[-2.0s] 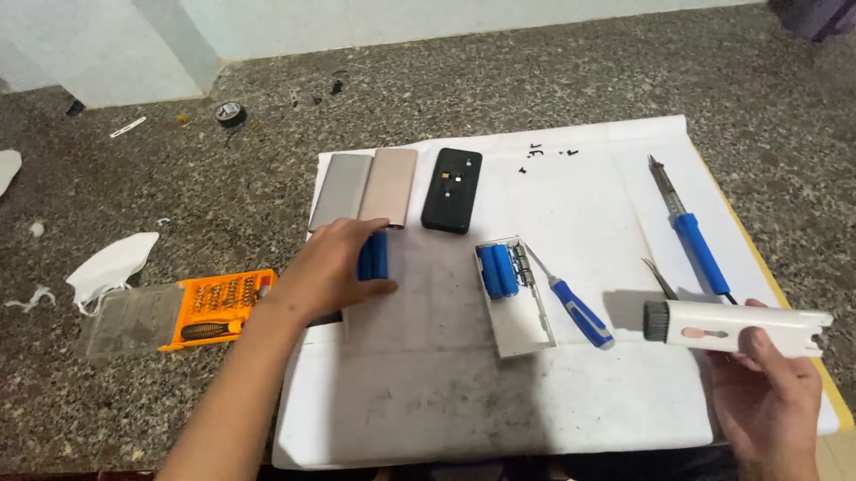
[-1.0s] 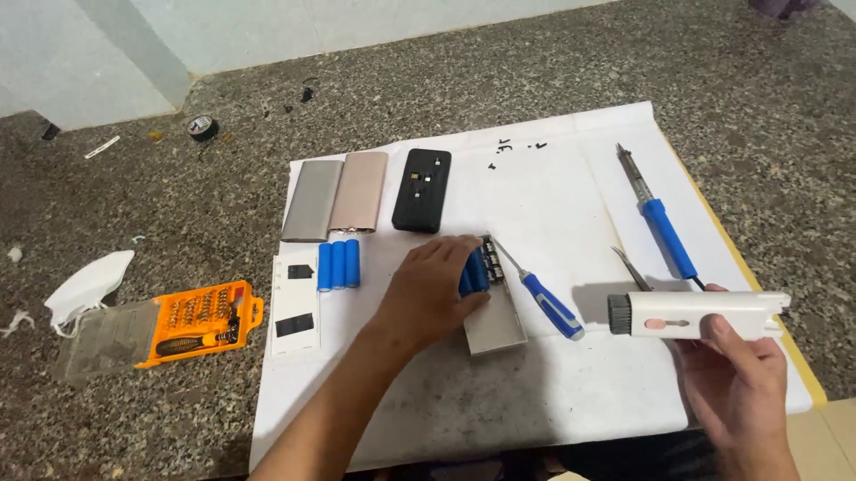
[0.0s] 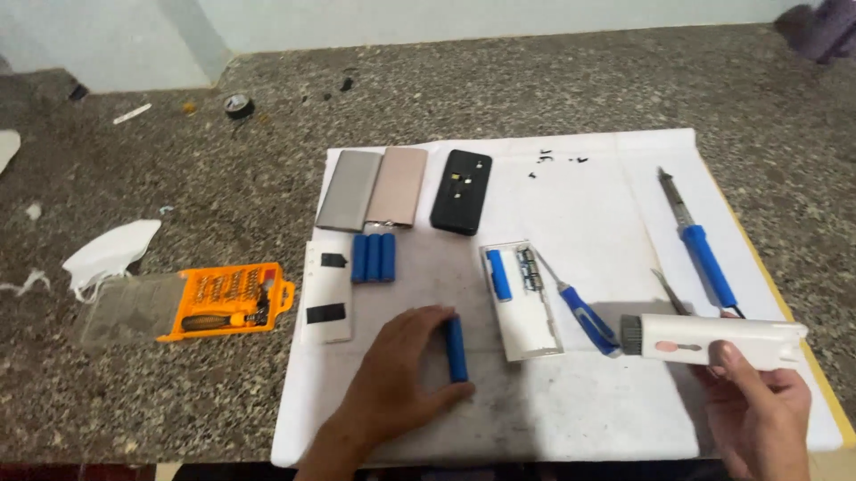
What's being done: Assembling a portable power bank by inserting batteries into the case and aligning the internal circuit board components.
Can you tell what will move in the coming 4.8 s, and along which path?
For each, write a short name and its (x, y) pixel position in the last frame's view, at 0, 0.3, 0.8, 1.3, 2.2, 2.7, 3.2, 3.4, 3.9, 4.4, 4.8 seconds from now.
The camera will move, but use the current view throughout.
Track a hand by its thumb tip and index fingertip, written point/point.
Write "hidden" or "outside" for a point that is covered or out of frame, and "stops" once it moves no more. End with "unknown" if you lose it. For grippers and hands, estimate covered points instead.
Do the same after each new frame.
white cleaning brush: (712, 341) (523, 339) (467, 317) (483, 344) (499, 341) (489, 333) (480, 345) (474, 362) (482, 363) (478, 366) (477, 350)
blue cylindrical battery: (455, 349) (443, 353) (444, 360) (444, 351) (442, 364) (446, 367) stops
left hand: (468, 390)/(451, 312) (454, 396)/(437, 312) (454, 401)/(429, 322) (459, 402)/(434, 313) (452, 408)/(443, 320) (456, 413)/(443, 325) (458, 411)/(442, 326) (457, 414)/(445, 326) (460, 412)/(452, 337) (461, 407)/(450, 334) (462, 405)/(450, 327)
right hand: (723, 348)/(732, 380) (511, 360)/(544, 307) (458, 355)/(469, 306) (474, 372)/(483, 332) (495, 369)/(501, 324) (480, 366)/(485, 320) (473, 376)/(470, 329) (466, 392)/(465, 353) (472, 394)/(468, 359) (471, 396)/(460, 362) (470, 379)/(464, 335)

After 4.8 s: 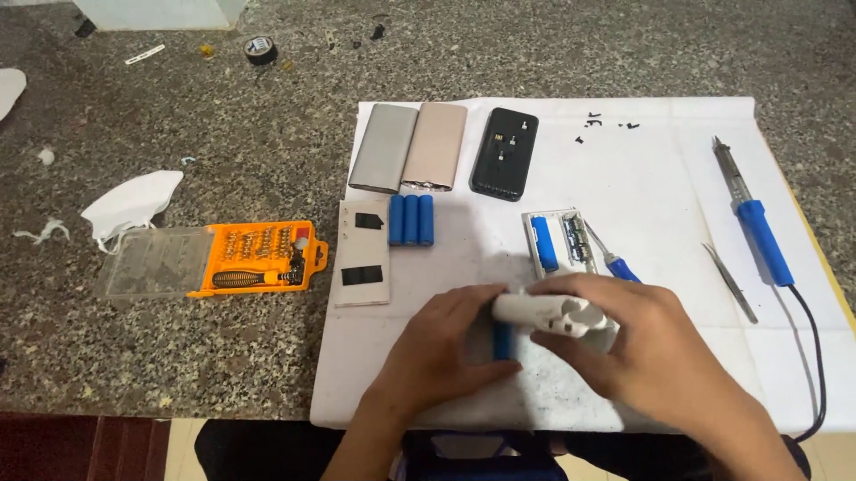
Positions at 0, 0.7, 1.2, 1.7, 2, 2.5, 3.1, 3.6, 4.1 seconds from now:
white cleaning brush: (548, 313) (549, 313) (555, 317) (541, 337) (536, 327) (543, 335) (530, 344) (519, 339) (500, 338)
blue cylindrical battery: (503, 331) (502, 333) (492, 330) (488, 321) (476, 328) (474, 330) (464, 322) (453, 315) (442, 308)
left hand: (514, 369)/(504, 289) (514, 375)/(505, 284) (517, 372)/(504, 282) (513, 374)/(503, 282) (511, 373)/(503, 280) (513, 366)/(504, 282) (520, 375)/(498, 280) (417, 304)/(442, 241) (419, 298)/(441, 241)
right hand: (539, 342)/(534, 297) (536, 343)/(535, 294) (550, 347)/(546, 295) (534, 365)/(529, 320) (527, 360)/(525, 308) (535, 361)/(537, 320) (524, 374)/(526, 332) (522, 371)/(528, 335) (501, 372)/(516, 339)

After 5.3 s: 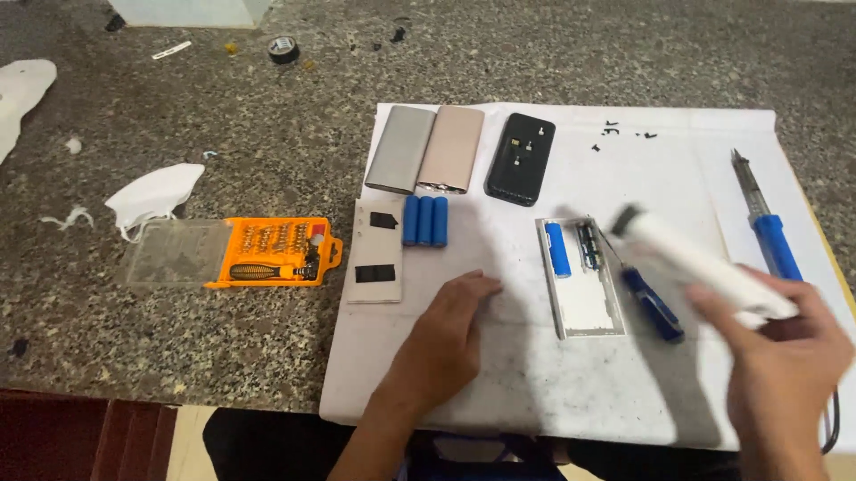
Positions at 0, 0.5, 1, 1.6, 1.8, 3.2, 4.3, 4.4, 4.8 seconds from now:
white cleaning brush: (702, 265) (752, 282) (755, 285) (749, 293) (752, 294) (746, 298) (741, 294) (734, 290) (638, 278)
blue cylindrical battery: hidden (464, 258) hidden hidden hidden (455, 218) stops
blue cylindrical battery: (558, 250) (558, 250) (558, 250) (558, 250) (558, 250) (562, 261) stops
left hand: (475, 321)/(499, 287) (463, 298)/(510, 273) (479, 214)/(506, 202) (485, 213)/(487, 203) (483, 214)/(484, 205) (576, 284)/(574, 238) (580, 298)/(569, 227) (582, 298)/(571, 228) (580, 307)/(573, 233)
right hand: (696, 294)/(744, 276) (754, 300)/(792, 296) (754, 301)/(793, 295) (747, 299)/(784, 300) (748, 307)/(794, 306) (745, 310)/(782, 303) (758, 313)/(775, 287) (750, 305)/(760, 277) (657, 280)/(663, 251)

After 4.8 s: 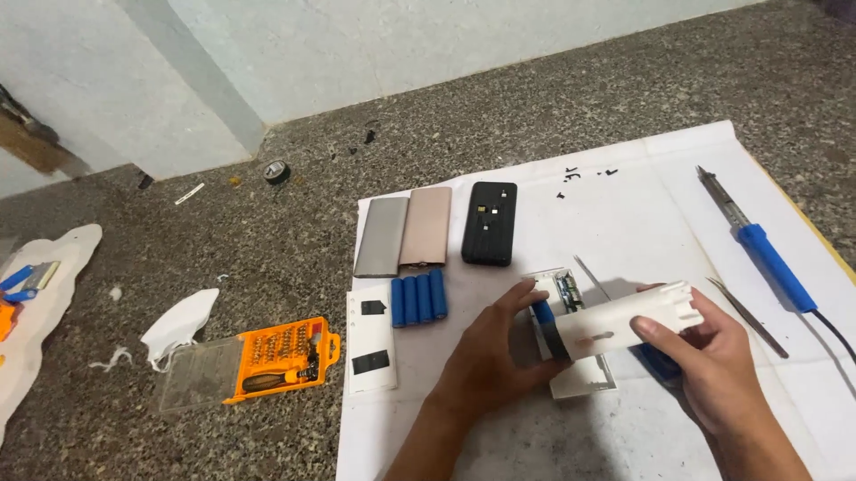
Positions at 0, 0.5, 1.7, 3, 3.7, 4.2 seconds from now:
white cleaning brush: (621, 322) (626, 316) (545, 357) (530, 347) (506, 361) (512, 353)
blue cylindrical battery: (546, 321) (537, 320) (505, 382) stops
left hand: (562, 367)/(540, 293) (553, 354)/(518, 289) (513, 413)/(494, 335) (517, 410)/(476, 321) (513, 406)/(479, 323) (509, 408)/(481, 321)
right hand: (638, 322)/(639, 290) (647, 320)/(654, 296) (539, 384)/(537, 339) (500, 354)/(515, 338) (510, 372)/(474, 359) (507, 369)/(486, 353)

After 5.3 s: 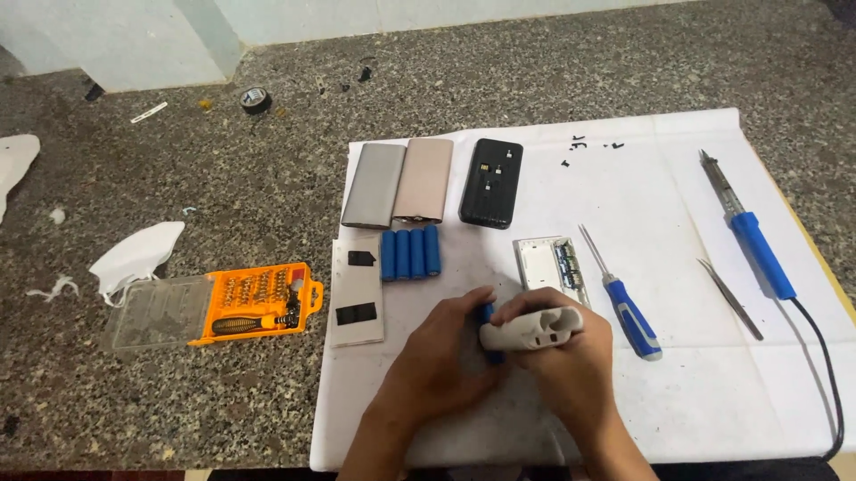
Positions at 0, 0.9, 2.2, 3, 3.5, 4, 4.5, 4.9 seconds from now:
white cleaning brush: (530, 330) (523, 330) (525, 329) (526, 306) (535, 336) (532, 331) (530, 324) (539, 343)
left hand: (498, 369)/(488, 290) (502, 351)/(502, 312) (516, 379)/(503, 308) (508, 370)/(481, 284) (500, 372)/(486, 295) (505, 373)/(488, 297) (507, 374)/(493, 298) (497, 376)/(488, 298)
right hand: (502, 353)/(504, 323) (538, 349)/(549, 321) (544, 359)/(502, 276) (565, 324)/(539, 298) (564, 365)/(549, 331) (564, 349)/(553, 332) (560, 328)/(554, 324) (567, 321)/(559, 308)

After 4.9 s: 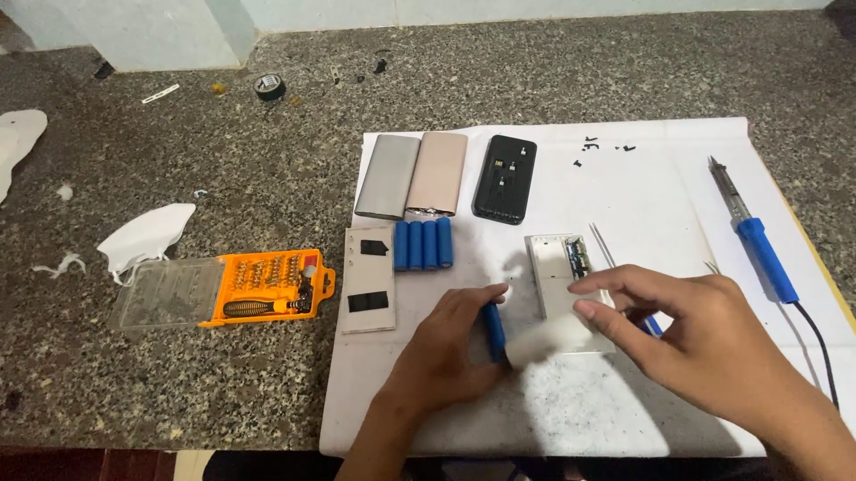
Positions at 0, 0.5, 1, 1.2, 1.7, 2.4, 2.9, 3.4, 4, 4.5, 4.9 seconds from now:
white cleaning brush: (555, 334) (552, 321) (552, 304) (552, 309) (556, 296) (558, 301) (558, 302) (554, 317) (557, 330) (553, 326) (544, 317)
right hand: (585, 313)/(576, 301) (586, 315)/(576, 303) (590, 310)/(585, 278) (587, 313)/(586, 265) (596, 306)/(594, 275) (605, 298)/(596, 270) (600, 296)/(595, 283) (609, 294)/(603, 282) (600, 299)/(592, 288) (594, 302)/(585, 285) (574, 317)/(569, 288)

